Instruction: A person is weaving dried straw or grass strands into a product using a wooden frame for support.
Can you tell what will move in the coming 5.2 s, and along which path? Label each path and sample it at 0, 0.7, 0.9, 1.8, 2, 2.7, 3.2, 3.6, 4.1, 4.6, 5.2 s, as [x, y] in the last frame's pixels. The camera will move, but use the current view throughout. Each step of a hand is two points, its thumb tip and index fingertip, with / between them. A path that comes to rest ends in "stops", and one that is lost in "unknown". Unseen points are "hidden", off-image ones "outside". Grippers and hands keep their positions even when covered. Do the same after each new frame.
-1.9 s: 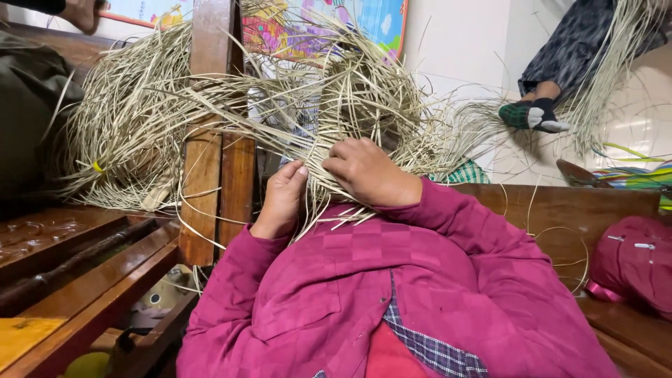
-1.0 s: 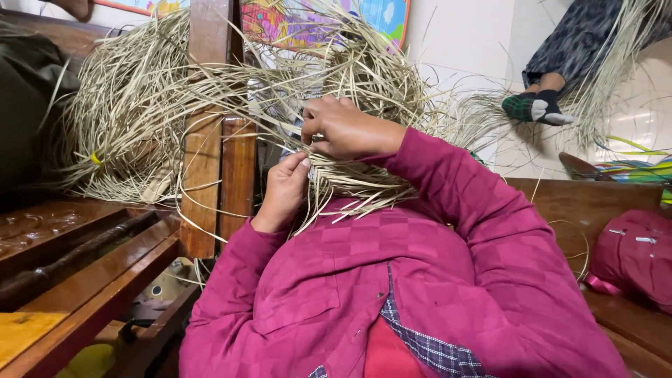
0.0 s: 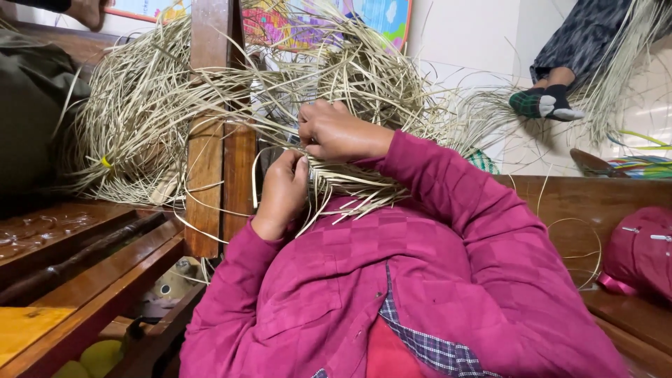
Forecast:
right hand: [309, 151]/[314, 148] [359, 185]/[360, 181] [349, 149]/[346, 148] [315, 169]/[313, 152] [364, 195]/[365, 189] [344, 202]/[329, 194] [312, 154]/[313, 151] [305, 154]/[309, 148] [303, 157]/[304, 153] [308, 156]/[316, 157] [301, 145]/[303, 148]

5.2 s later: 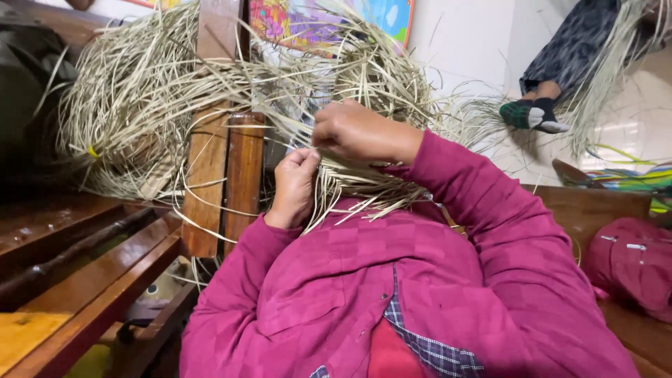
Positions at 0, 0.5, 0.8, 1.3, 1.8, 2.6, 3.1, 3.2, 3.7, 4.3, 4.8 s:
partly woven straw piece: [360, 116] [367, 115] [373, 116] [369, 121] [366, 118] [374, 122] [364, 120] [363, 116] [359, 133] [366, 120] [364, 122]
left hand: [315, 150]/[316, 150] [317, 154]/[319, 154] [320, 152]/[321, 157] [318, 148]/[319, 155] [319, 146]/[321, 152] [322, 146]/[326, 155] [311, 152]/[314, 158] [313, 147]/[316, 152] [313, 152]/[314, 160] [315, 165]/[329, 162] [308, 157]/[317, 158]
right hand: [318, 144]/[320, 148] [316, 148]/[320, 146] [309, 151]/[314, 146] [343, 157]/[347, 155] [332, 148]/[337, 147] [332, 148]/[331, 146] [300, 142]/[309, 145] [298, 142]/[307, 148] [304, 60]/[283, 51] [307, 160]/[316, 151] [298, 154]/[300, 147]

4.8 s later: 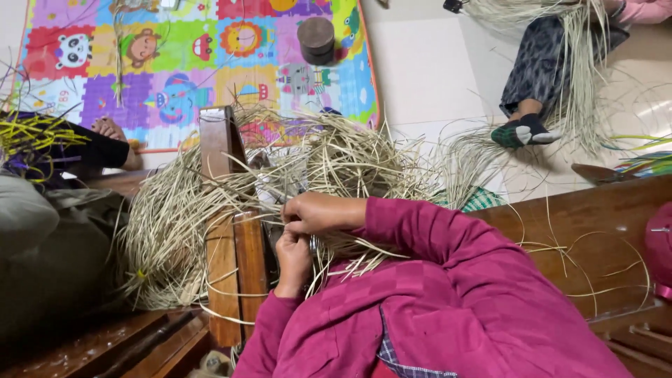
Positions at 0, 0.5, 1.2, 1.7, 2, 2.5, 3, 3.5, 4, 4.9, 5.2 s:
left hand: [302, 232]/[310, 231] [304, 225]/[310, 225] [306, 223]/[311, 228] [307, 222]/[311, 226] [307, 221]/[311, 225] [280, 205]/[285, 212] [236, 184]/[244, 180] [234, 188]/[249, 181] [321, 212]/[319, 213] [288, 205]/[300, 205] [203, 208]/[198, 183]
right hand: [284, 232]/[287, 226] [301, 157]/[302, 155] [356, 131]/[355, 133] [322, 214]/[322, 205] [320, 224]/[316, 204] [317, 224]/[315, 208] [319, 226]/[315, 211] [320, 225]/[314, 210] [322, 215]/[304, 208] [385, 125]/[379, 119] [576, 150]/[593, 124]

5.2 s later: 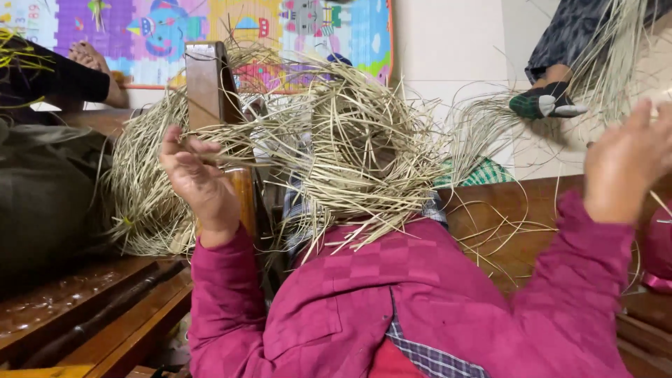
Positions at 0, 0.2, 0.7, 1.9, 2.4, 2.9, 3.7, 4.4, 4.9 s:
partly woven straw piece: [346, 158] [346, 158] [350, 151] [346, 149] [344, 142] stops
left hand: [180, 161]/[176, 128] [241, 168]/[205, 145] [306, 179]/[306, 187] [298, 175]/[293, 197] [298, 176]/[301, 192] [299, 177]/[301, 193] [300, 179]/[304, 192] [301, 180]/[306, 190] [300, 177]/[300, 194]
right hand: [615, 131]/[645, 102] [539, 127]/[541, 106] [339, 195]/[339, 190] [372, 138]/[370, 137] [382, 60]/[381, 70] [374, 89]/[386, 95] [371, 77]/[378, 89] [372, 80]/[380, 96] [381, 77]/[385, 92]

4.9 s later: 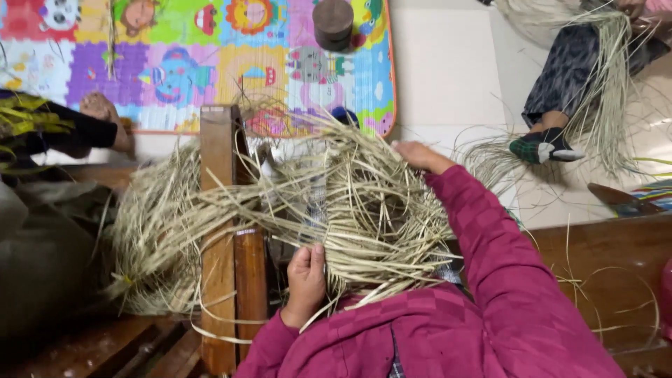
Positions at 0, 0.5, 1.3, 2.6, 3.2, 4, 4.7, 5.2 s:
left hand: [318, 249]/[318, 266] [309, 247]/[317, 263] [314, 245]/[320, 253] [316, 247]/[322, 255] [316, 243]/[320, 251] [315, 247]/[319, 257] [318, 243]/[319, 250] [317, 242]/[320, 243]
right hand: [391, 141]/[394, 153] [344, 257]/[339, 253] [316, 242]/[317, 233] [314, 246]/[311, 243] [326, 213]/[321, 211] [309, 247]/[312, 241] [332, 237]/[325, 238] [413, 162]/[426, 134]

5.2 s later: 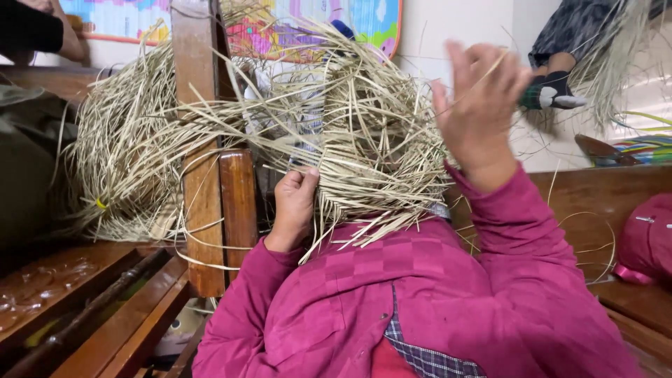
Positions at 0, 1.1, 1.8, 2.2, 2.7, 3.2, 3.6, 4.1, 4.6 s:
left hand: [314, 171]/[317, 172] [313, 174]/[315, 177] [310, 172]/[312, 173] [312, 165]/[316, 165] [317, 161]/[318, 156] [314, 168]/[317, 174] [319, 161]/[322, 164] [312, 165]/[312, 164] [322, 154]/[324, 155]
right hand: [433, 80]/[457, 43] [301, 166]/[304, 159] [312, 171]/[310, 166] [330, 172]/[332, 176] [327, 158]/[329, 155] [316, 161]/[321, 157] [332, 167]/[334, 169] [266, 138]/[260, 141] [336, 159]/[336, 154]

